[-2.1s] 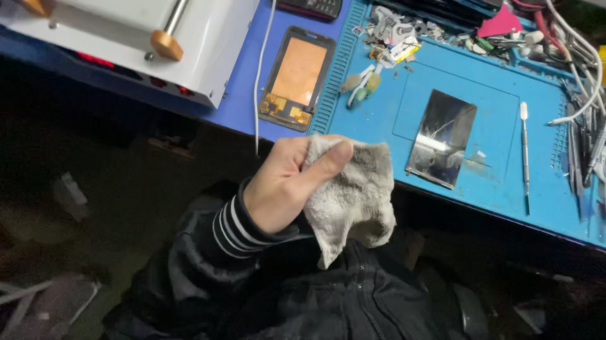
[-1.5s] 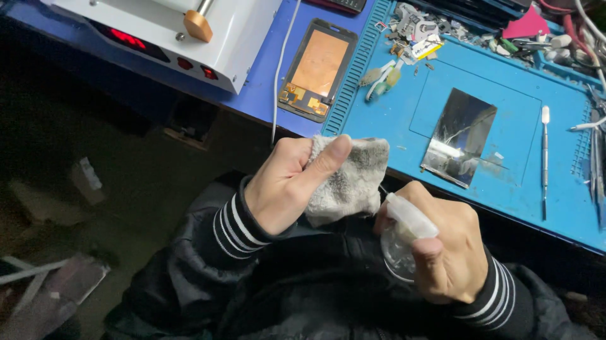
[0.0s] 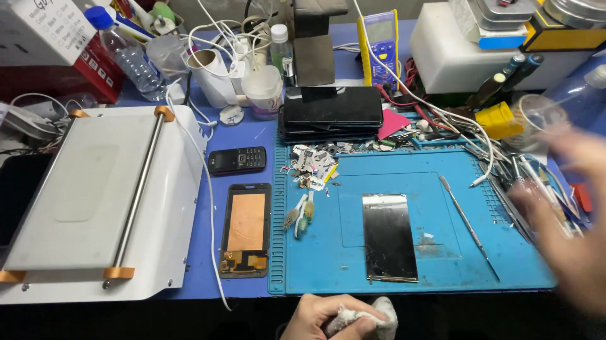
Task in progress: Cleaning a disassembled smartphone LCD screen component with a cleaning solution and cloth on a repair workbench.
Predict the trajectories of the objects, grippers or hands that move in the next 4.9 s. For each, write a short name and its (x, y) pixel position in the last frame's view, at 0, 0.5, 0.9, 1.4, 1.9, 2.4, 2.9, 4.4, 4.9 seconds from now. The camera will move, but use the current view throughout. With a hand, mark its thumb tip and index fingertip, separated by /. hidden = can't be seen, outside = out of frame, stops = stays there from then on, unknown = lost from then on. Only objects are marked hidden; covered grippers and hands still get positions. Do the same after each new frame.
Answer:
grey cleaning cloth: (367, 319) (378, 308) (412, 323) (410, 322) (448, 262) (411, 241) (404, 244) (422, 249) (412, 261)
left hand: (371, 325)/(378, 322) (382, 289)/(378, 287) (404, 313)/(409, 314) (424, 335)/(404, 337) (400, 291)/(401, 270) (395, 285)/(398, 271) (391, 280)/(398, 270) (393, 281)/(397, 268) (394, 285)/(398, 272)
right hand: (514, 210)/(512, 166) (400, 316)/(406, 321) (429, 302)/(424, 315) outside/(393, 320) (471, 285)/(440, 258) (427, 262)/(407, 246) (431, 263)/(404, 248) (456, 273)/(413, 249) (455, 283)/(411, 256)

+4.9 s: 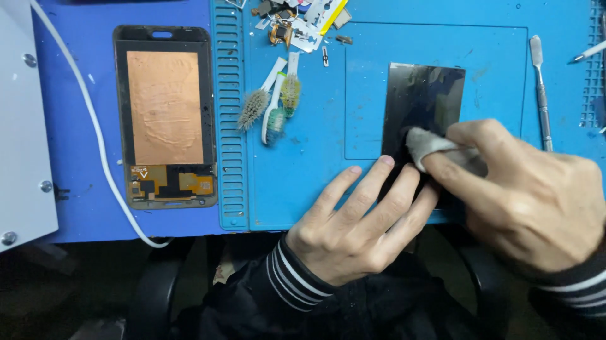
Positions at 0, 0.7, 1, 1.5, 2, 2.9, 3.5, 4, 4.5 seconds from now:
grey cleaning cloth: (437, 149) (439, 148) (440, 138) (439, 138) (444, 140) (449, 162) (481, 103) (433, 132) (429, 137)
black LCD screen panel: (421, 132) (425, 134) (423, 134) (433, 134) (446, 133) (438, 137) (448, 137) (441, 137) (443, 134)
left hand: (415, 195)/(432, 180) (427, 200)/(443, 187) (427, 197)/(441, 183) (428, 204)/(451, 190) (439, 206)/(471, 188) (431, 208)/(451, 187) (421, 211)/(436, 210) (416, 210)/(426, 214) (413, 209)/(425, 214)
right hand: (492, 187)/(442, 144) (467, 174)/(444, 149) (466, 163)/(432, 141) (462, 173)/(435, 146) (475, 176)/(449, 140) (497, 197)/(457, 156) (510, 144)/(463, 113) (473, 151)/(433, 131) (453, 166)/(422, 140)

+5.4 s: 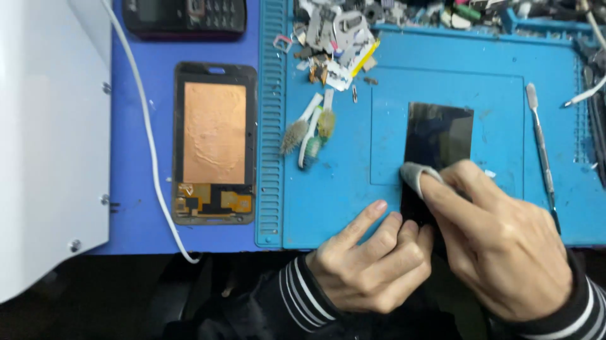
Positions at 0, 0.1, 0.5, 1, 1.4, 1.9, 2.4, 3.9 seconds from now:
grey cleaning cloth: (419, 177) (420, 161) (411, 172) (417, 163) (430, 169) (426, 194) stops
left hand: (418, 242)/(428, 232) (419, 246)/(429, 236) (408, 237)/(415, 226) (414, 232)/(436, 227) (434, 240)/(445, 225) (425, 236)/(437, 227) (424, 229)/(433, 223) (419, 227)/(422, 233)
right hand: (442, 203)/(422, 169) (437, 199)/(419, 161) (429, 216)/(416, 172) (433, 207)/(419, 167) (452, 199)/(428, 158) (451, 215)/(422, 176) (451, 216)/(425, 190) (445, 216)/(421, 189)

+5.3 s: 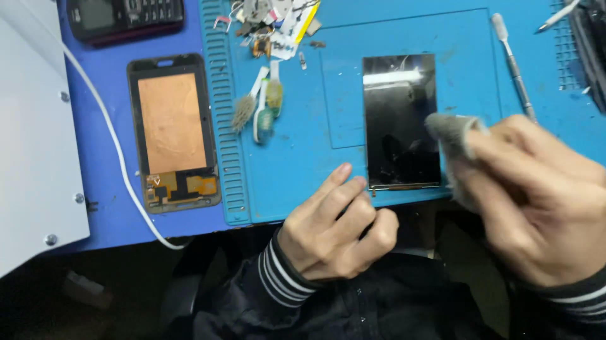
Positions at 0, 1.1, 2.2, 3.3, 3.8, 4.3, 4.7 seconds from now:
grey cleaning cloth: (456, 146) (602, 145) (572, 134) (561, 153) (542, 164) (470, 165) (448, 136)
black LCD screen panel: (401, 122) (504, 162) (405, 137) (429, 159) (406, 150) (399, 144) (404, 143)
left hand: (387, 208)/(386, 212) (496, 110)/(593, 62) (368, 322)/(361, 252) (409, 143)/(441, 107) (401, 181)/(415, 163) (397, 184)/(408, 161) (397, 183)/(410, 162)
right hand: (464, 170)/(450, 131) (568, 159)/(597, 123) (544, 143)/(565, 104) (537, 153)/(556, 122) (520, 171)/(532, 142) (507, 208)/(469, 167) (484, 172)/(453, 146)

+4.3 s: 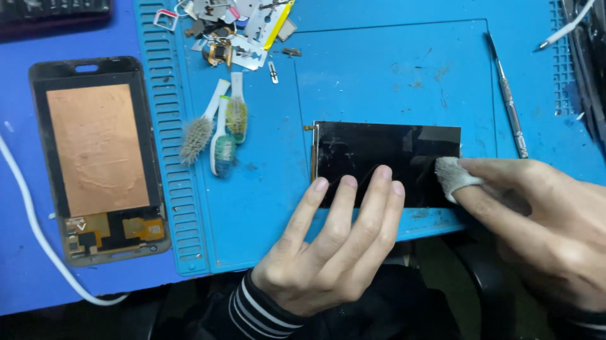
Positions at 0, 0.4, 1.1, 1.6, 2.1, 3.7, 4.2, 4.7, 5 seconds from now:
grey cleaning cloth: (458, 178) (435, 148) (451, 153) (450, 151) (451, 153) (363, 148) (360, 142) (389, 138) (384, 150)
black LCD screen panel: (386, 165) (392, 162) (390, 165) (390, 164) (390, 165) (373, 184) (371, 180) (369, 177) (368, 174)
left hand: (385, 207)/(397, 183) (385, 205)/(399, 183) (385, 203)/(399, 185) (384, 203)/(400, 186) (383, 204)/(399, 186) (388, 203)/(396, 197) unknown
right hand: (498, 223)/(458, 181) (474, 186)/(441, 159) (510, 180)/(453, 157) (506, 181)/(451, 158) (503, 187)/(447, 157) (410, 180)/(383, 148) (402, 166)/(383, 143) (422, 160)/(403, 141) (419, 173)/(402, 149)

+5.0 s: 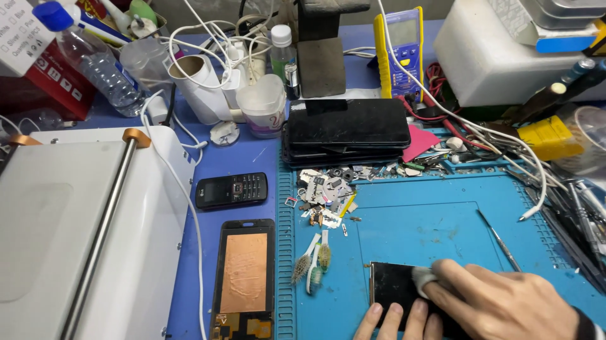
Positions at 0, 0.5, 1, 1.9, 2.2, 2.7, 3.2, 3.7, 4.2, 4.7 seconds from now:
grey cleaning cloth: (425, 280) (431, 273) (423, 286) (440, 286) (435, 286) (437, 288) (438, 294) (435, 289) (430, 288) (422, 288)
black LCD screen panel: (417, 297) (425, 296) (424, 305) (426, 306) (425, 306) (424, 308) (424, 309) (422, 307) stops
left hand: (433, 317)/(437, 310) (432, 329)/(438, 315) (430, 337)/(429, 319) (433, 331)/(432, 319) (433, 334)/(433, 321) (430, 332)/(430, 321) (429, 333)/(430, 322) (429, 333)/(430, 321) (429, 332)/(430, 322) (427, 337)/(429, 323)
right hand: (454, 297)/(437, 279) (462, 294)/(431, 264) (451, 305)/(424, 285) (477, 312)/(435, 290) (470, 312)/(430, 289) (469, 311)/(425, 289) (462, 306)/(431, 295) (462, 307)/(431, 292) (470, 314)/(427, 291) (469, 317)/(422, 291)

